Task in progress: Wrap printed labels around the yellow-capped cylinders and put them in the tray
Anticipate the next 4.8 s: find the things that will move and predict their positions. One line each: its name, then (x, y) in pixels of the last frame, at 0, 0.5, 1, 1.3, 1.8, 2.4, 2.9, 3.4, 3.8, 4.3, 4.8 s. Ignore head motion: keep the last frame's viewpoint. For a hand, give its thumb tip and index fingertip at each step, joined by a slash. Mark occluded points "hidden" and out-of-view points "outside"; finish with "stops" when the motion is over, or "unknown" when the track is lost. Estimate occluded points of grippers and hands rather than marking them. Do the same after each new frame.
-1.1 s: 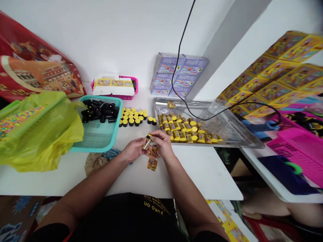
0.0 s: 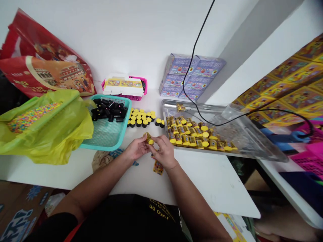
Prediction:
left hand: (147, 134)/(149, 137) (147, 133)/(149, 137) (147, 134)/(149, 136) (147, 134)/(150, 135) (148, 134)/(150, 137) (146, 134)/(148, 136) (148, 136)/(149, 137) (148, 136)/(148, 139) (149, 136)/(148, 136) (152, 140)/(153, 138) (150, 136)/(148, 139)
right hand: (149, 145)/(150, 138) (150, 143)/(149, 138) (151, 142)/(150, 136) (152, 141)/(150, 137) (151, 142)/(149, 138) (149, 142)/(148, 137) (150, 142)/(149, 139) (151, 143)/(148, 139) (151, 142)/(150, 138) (150, 146)/(153, 137) (150, 145)/(152, 133)

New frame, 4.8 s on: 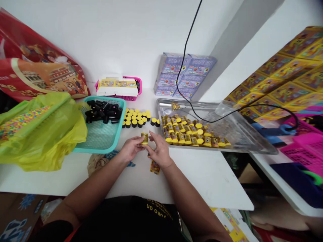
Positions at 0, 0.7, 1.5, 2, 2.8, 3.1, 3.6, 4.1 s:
yellow-capped black cylinder: (145, 139) (144, 139) (144, 146) (217, 128) hidden hidden hidden hidden
yellow printed label: (145, 138) (144, 138) (144, 146) (217, 128) hidden hidden hidden hidden
left hand: (145, 137)/(143, 139) (145, 136)/(145, 141) (145, 138)/(143, 139) (152, 147)/(147, 150) (147, 158)/(144, 156) (124, 161)/(120, 158) (160, 149)/(156, 148) (155, 145)/(152, 149)
right hand: (145, 145)/(147, 133) (146, 143)/(143, 141) (143, 147)/(144, 141) (216, 130)/(222, 129) (164, 153)/(168, 155) (170, 151)/(171, 154) (174, 150)/(173, 154) (168, 152)/(165, 152)

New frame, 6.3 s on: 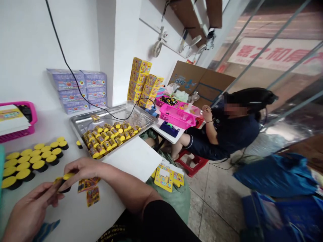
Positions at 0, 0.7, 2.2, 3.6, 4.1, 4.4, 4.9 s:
yellow-capped black cylinder: (66, 182) (67, 178) (67, 181) (51, 189) (54, 187) (50, 190) (47, 189)
yellow printed label: (59, 184) (64, 188) (61, 194) (48, 196) (49, 192) (46, 192) (46, 187)
right hand: (60, 193)/(69, 182) (65, 180)/(64, 179) (59, 190)/(70, 182) (50, 193)/(50, 187) (48, 196)/(48, 188) (48, 198)/(43, 187) (50, 195)/(42, 190)

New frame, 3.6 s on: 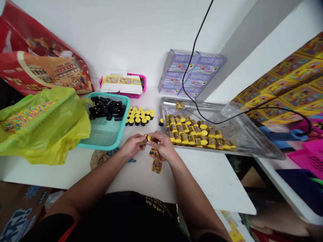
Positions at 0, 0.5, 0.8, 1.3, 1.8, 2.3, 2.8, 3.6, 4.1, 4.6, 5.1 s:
yellow printed label: (144, 142) (145, 140) (143, 139) (144, 136) (143, 135) (143, 135) (143, 136) (144, 139) (143, 134) (144, 133) (146, 133)
left hand: (147, 135)/(143, 139) (145, 133)/(147, 138) (143, 132)/(144, 135) (142, 131)/(144, 133) (141, 131)/(144, 134) (142, 131)/(145, 134) (143, 132)/(141, 136) (146, 136)/(143, 138) (142, 131)/(145, 133) (145, 133)/(147, 136) (146, 134)/(149, 142)

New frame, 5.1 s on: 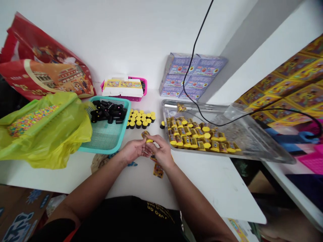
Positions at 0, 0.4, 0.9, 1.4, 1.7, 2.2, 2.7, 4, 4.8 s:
yellow-capped black cylinder: (148, 138) (146, 140) (146, 138) (145, 139) (145, 139) (143, 139) (145, 140) (157, 136) hidden
yellow printed label: (147, 136) (146, 138) (146, 137) (144, 138) (145, 138) (144, 138) (145, 138) (155, 136) hidden
left hand: (146, 138)/(149, 145) (144, 135)/(146, 140) (146, 136)/(148, 141) (144, 136)/(145, 139) (145, 136)/(147, 142) (143, 135)/(145, 138) (145, 137)/(147, 138) (143, 137)/(147, 140) (149, 146)/(151, 148)
right hand: (148, 143)/(146, 137) (145, 145)/(144, 141) (149, 144)/(144, 142) (147, 144)/(144, 138) (148, 144)/(144, 142) (149, 144)/(145, 144) (148, 144)/(145, 139) (158, 138)/(161, 133) (214, 128)/(219, 127)

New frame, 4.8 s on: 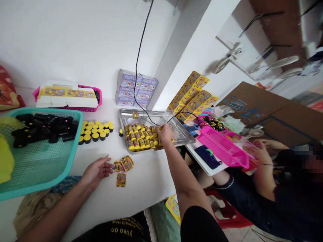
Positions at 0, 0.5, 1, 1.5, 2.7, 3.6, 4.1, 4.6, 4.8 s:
yellow-capped black cylinder: (121, 132) (121, 132) (121, 132) (121, 132) (121, 132) (117, 130) (118, 152) (117, 159) (121, 159)
yellow printed label: hidden hidden hidden hidden (123, 163) (108, 158) (108, 158) (113, 166) (114, 165)
left hand: (109, 158)/(111, 160) (114, 160)/(111, 163) (110, 159)/(103, 168) (75, 189)/(71, 193) (122, 159)/(117, 162) (110, 159)/(104, 163) (111, 161)/(104, 163) (114, 167)/(109, 166) (114, 168)/(109, 167)
right hand: (158, 129)/(161, 128) (149, 139)/(150, 142) (132, 162)/(134, 165) (135, 161)/(134, 165) (128, 164)/(128, 160) (117, 135)/(115, 135) (116, 154)/(118, 150) (115, 162)/(117, 159) (118, 160)/(119, 158)

